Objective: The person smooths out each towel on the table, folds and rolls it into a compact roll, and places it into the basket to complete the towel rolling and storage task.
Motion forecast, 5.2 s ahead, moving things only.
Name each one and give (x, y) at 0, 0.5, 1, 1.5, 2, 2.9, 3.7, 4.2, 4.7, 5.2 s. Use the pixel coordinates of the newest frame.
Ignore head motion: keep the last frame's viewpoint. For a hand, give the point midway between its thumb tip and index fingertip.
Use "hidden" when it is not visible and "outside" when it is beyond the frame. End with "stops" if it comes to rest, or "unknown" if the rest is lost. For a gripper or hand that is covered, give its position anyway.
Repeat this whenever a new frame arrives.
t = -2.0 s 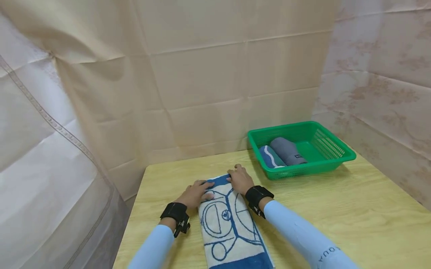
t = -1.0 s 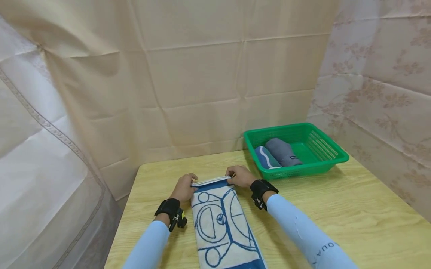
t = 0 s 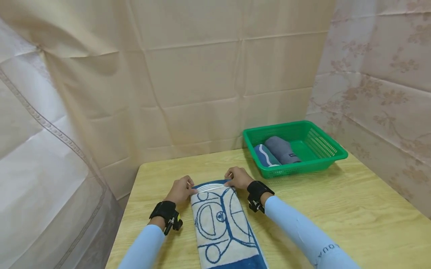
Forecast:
left hand: (197, 189) (197, 190) (197, 191) stops
right hand: (226, 183) (226, 184) (229, 185) (229, 185) (227, 185) (230, 186) (231, 188) stops

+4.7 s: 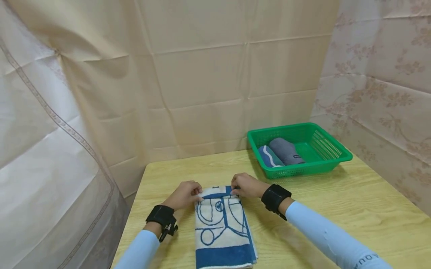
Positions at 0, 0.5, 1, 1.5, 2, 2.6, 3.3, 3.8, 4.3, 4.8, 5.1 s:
blue and white Doraemon towel: (223, 224) (223, 222) (224, 223) (225, 223) (223, 221) (223, 221) (223, 221) (221, 209) stops

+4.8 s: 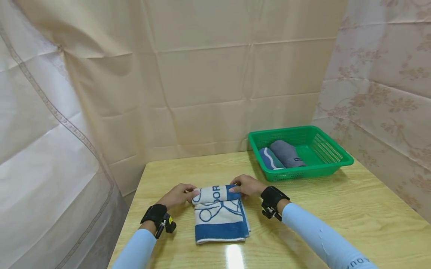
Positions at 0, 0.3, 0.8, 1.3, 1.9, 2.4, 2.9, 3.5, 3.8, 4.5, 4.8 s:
blue and white Doraemon towel: (220, 209) (220, 210) (217, 204) (218, 201) stops

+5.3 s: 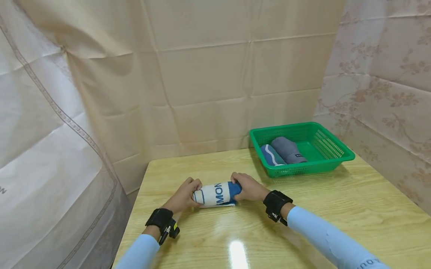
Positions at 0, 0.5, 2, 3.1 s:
blue and white Doraemon towel: (217, 194) (217, 195) (217, 203) (218, 202)
left hand: (202, 198) (201, 193) (203, 205) (207, 207)
right hand: (235, 191) (234, 192) (235, 201) (231, 203)

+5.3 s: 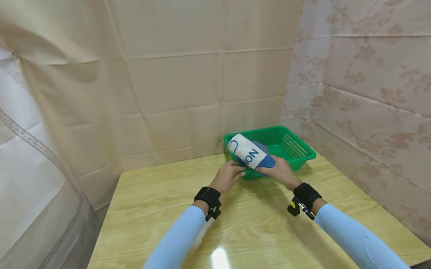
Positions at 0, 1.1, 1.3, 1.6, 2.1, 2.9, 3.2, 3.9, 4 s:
blue and white Doraemon towel: (251, 153) (250, 156) (251, 154) (256, 147) (268, 142) (271, 140) (273, 140) (279, 141) (280, 141)
right hand: (260, 163) (260, 166) (261, 164) (266, 158) (277, 153) (280, 150) (284, 150) (288, 152) (289, 153)

